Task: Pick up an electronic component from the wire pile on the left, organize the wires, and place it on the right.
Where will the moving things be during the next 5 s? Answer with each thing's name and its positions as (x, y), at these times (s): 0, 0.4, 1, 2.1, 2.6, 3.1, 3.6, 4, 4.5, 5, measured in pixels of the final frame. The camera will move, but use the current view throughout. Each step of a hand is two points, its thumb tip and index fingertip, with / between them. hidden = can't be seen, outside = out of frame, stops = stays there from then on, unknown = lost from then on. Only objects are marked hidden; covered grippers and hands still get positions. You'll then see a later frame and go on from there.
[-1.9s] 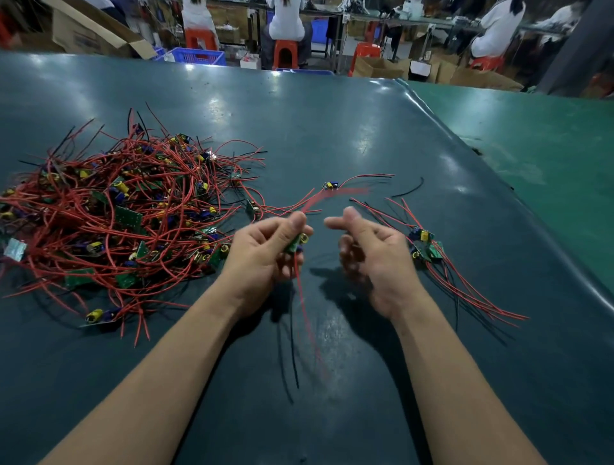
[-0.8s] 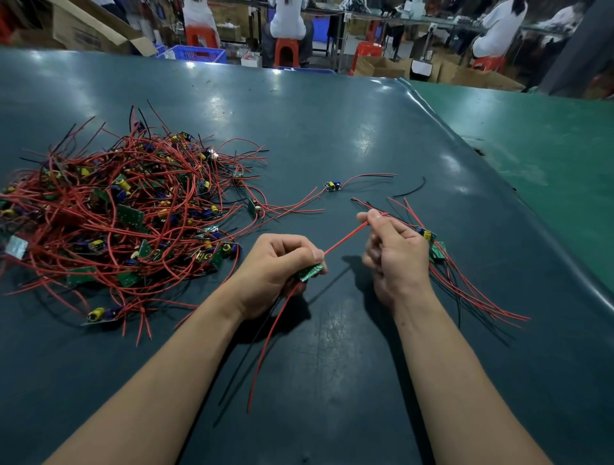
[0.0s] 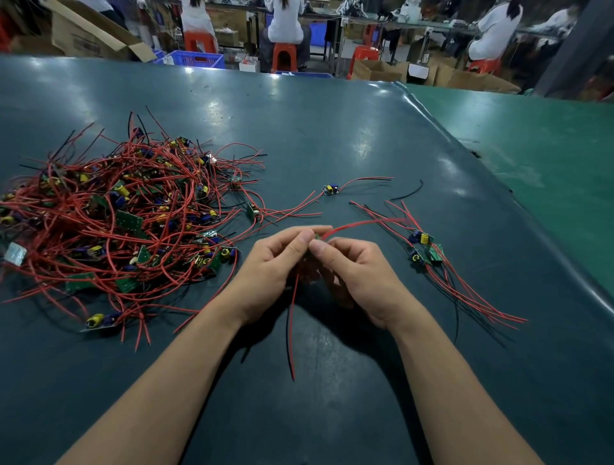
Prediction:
small green circuit board with red and black wires: (311, 251) (349, 227) hidden (402, 242) stops
small green circuit board with red and black wires: (251, 212) (251, 212) (251, 212) hidden (284, 209) (314, 231) (312, 234) (316, 220) (306, 230) (306, 227)
left hand: (314, 237)/(334, 231) (316, 245)/(325, 249) (288, 231)/(288, 239) (260, 233)/(253, 221) (287, 215)/(275, 196) (303, 235)/(308, 229) (293, 230)/(288, 225) (287, 222)/(276, 202) (298, 223)/(303, 226) (289, 208)/(312, 231)
right hand: (312, 240)/(315, 264) (348, 228)/(356, 252) (416, 221)/(394, 230) (356, 224)/(342, 236) (354, 223)/(342, 228) (312, 238)/(313, 232) (330, 227)/(333, 230) (341, 222)/(341, 223) (322, 233)/(321, 234) (330, 226)/(328, 223)

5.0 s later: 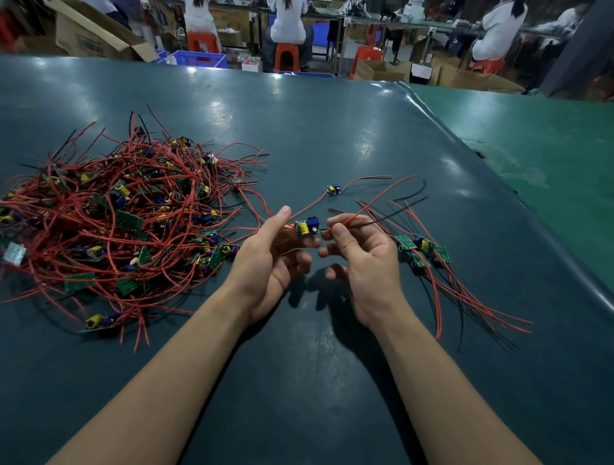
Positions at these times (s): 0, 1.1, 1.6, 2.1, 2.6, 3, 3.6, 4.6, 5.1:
small green circuit board with red and black wires: (307, 227) (311, 231) (308, 230) (306, 230) (313, 238) (273, 241) (318, 223) (325, 257) (320, 266)
left hand: (290, 208)/(313, 232) (320, 237)/(325, 243) (317, 235)/(322, 240) (317, 237)/(319, 242) (321, 243)/(324, 250) (294, 216)/(284, 244) (308, 224)/(312, 237) (325, 252)/(316, 254) (323, 258)/(320, 263)
right hand: (332, 226)/(330, 223) (355, 216)/(348, 218) (392, 208)/(374, 217) (375, 211)/(366, 214) (392, 211)/(390, 241) (390, 216)/(390, 247) (317, 237)/(315, 231) (322, 232)/(314, 246) (335, 222)/(324, 235)

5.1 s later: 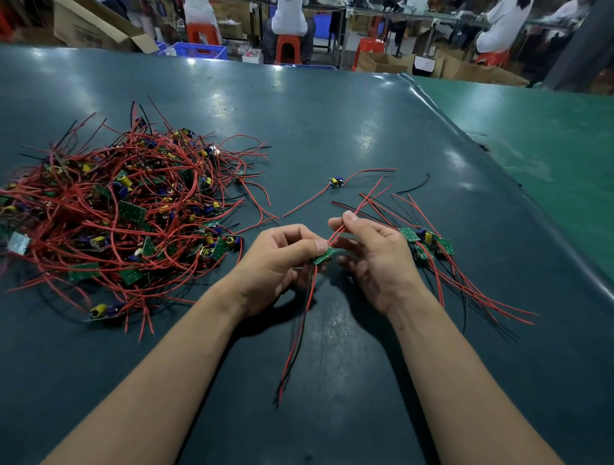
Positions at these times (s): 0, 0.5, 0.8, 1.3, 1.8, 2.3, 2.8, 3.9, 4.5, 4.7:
small green circuit board with red and black wires: (324, 256) (318, 273) (314, 270) (314, 251) (313, 259) (325, 234) hidden (429, 242) stops
small green circuit board with red and black wires: (232, 241) (232, 241) (232, 241) (232, 241) (232, 241) (232, 241) hidden hidden (329, 219) (324, 225)
left hand: (327, 248)/(324, 253) (327, 271)/(312, 265) (320, 265)/(305, 262) (322, 247)/(314, 249) (323, 257)/(311, 258) (316, 235)/(328, 222) (294, 218)/(311, 214) (301, 224)/(312, 192) (323, 226)/(320, 236) (319, 227)/(321, 232)
right hand: (340, 213)/(328, 226) (358, 215)/(352, 212) (374, 208)/(365, 203) (349, 206)/(330, 224) (386, 201)/(370, 208) (330, 226)/(331, 249) (430, 218)/(402, 225) (322, 218)/(310, 229) (336, 216)/(344, 217) (328, 218)/(331, 218)

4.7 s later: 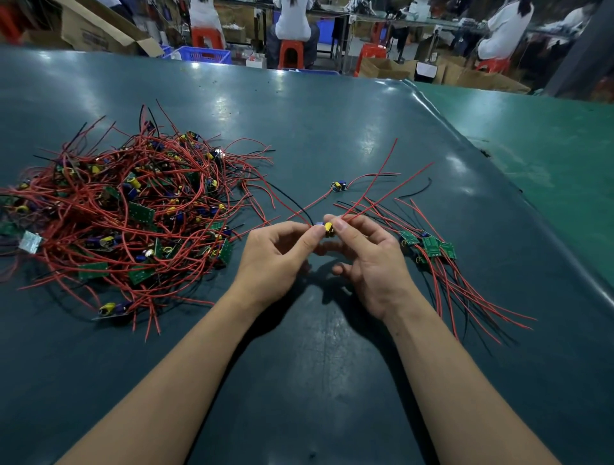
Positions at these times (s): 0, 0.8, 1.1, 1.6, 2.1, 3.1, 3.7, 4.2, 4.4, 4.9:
small green circuit board with red and black wires: (327, 228) (326, 230) (320, 225) (294, 209) (306, 223) (317, 240) (327, 245) (330, 256) (331, 238) (331, 233)
left hand: (323, 230)/(325, 235) (319, 227)/(319, 231) (310, 221)/(317, 228) (284, 206)/(286, 214) (300, 210)/(303, 209) (314, 227)/(315, 223) (333, 238)/(326, 252) (338, 265)/(311, 269) (333, 252)/(329, 249) (316, 240)/(330, 239)
right hand: (332, 221)/(335, 222) (330, 223)/(332, 224) (366, 211)/(367, 217) (416, 217)/(411, 224) (324, 222)/(310, 229) (325, 226)/(322, 250) (328, 226)/(324, 231) (387, 212)/(387, 227) (407, 207)/(393, 209) (325, 226)/(329, 256)

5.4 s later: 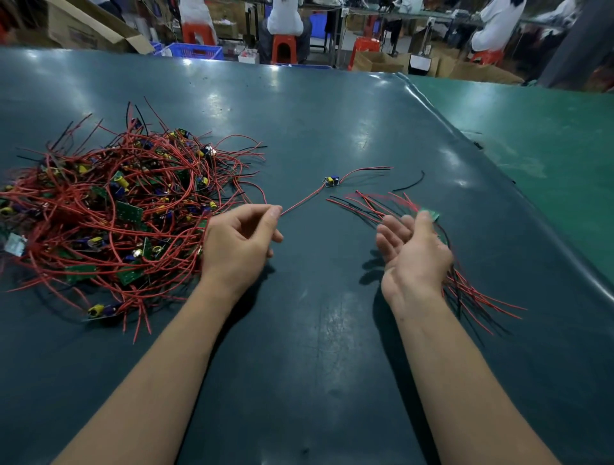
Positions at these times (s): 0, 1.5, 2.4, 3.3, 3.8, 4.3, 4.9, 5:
small green circuit board with red and black wires: hidden hidden (311, 235) (320, 230) (319, 233) (295, 211) (301, 255) (309, 268)
left hand: (276, 209)/(281, 213) (323, 239)/(331, 241) (303, 225)/(299, 229) (318, 241)/(317, 227) (318, 244)/(319, 228) (283, 210)/(287, 197) (316, 223)/(318, 246) (326, 235)/(325, 257)
right hand: (421, 211)/(398, 218) (330, 212)/(315, 214) (321, 229)/(316, 222) (341, 215)/(329, 220) (404, 206)/(390, 212) (380, 210)/(377, 205) (320, 221)/(311, 242) (318, 230)/(312, 242)

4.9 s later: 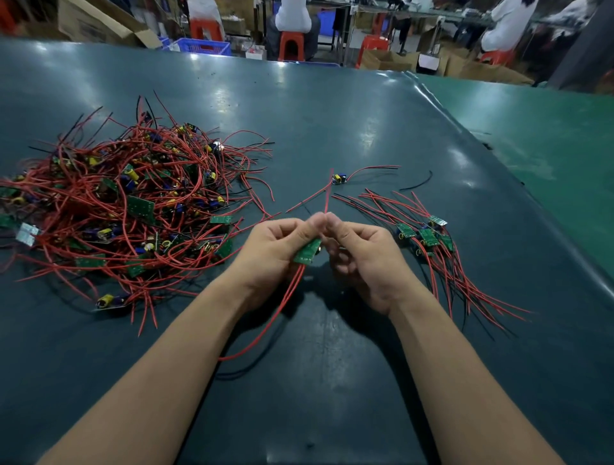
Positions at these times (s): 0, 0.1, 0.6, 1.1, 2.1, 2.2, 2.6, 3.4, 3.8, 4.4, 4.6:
small green circuit board with red and black wires: (308, 251) (315, 264) (312, 259) (316, 255) (307, 249) (307, 249) (307, 243) (452, 207) (472, 234) (472, 234) (463, 234)
left hand: (323, 220)/(324, 243) (333, 232)/(330, 254) (324, 236)/(341, 254) (325, 235)/(339, 254) (313, 218)/(327, 221) (315, 220)/(325, 218) (317, 216)/(296, 228) (251, 209)/(238, 206) (242, 224)/(233, 214) (248, 226)/(240, 217) (247, 226)/(240, 218)
right hand: (327, 218)/(317, 239) (325, 226)/(318, 238) (328, 231)/(314, 232) (326, 220)/(324, 221) (311, 240)/(311, 259) (308, 244)/(308, 261) (304, 245)/(303, 238) (430, 212)/(423, 216) (396, 212)/(389, 218) (412, 216)/(417, 211) (405, 221)/(398, 224)

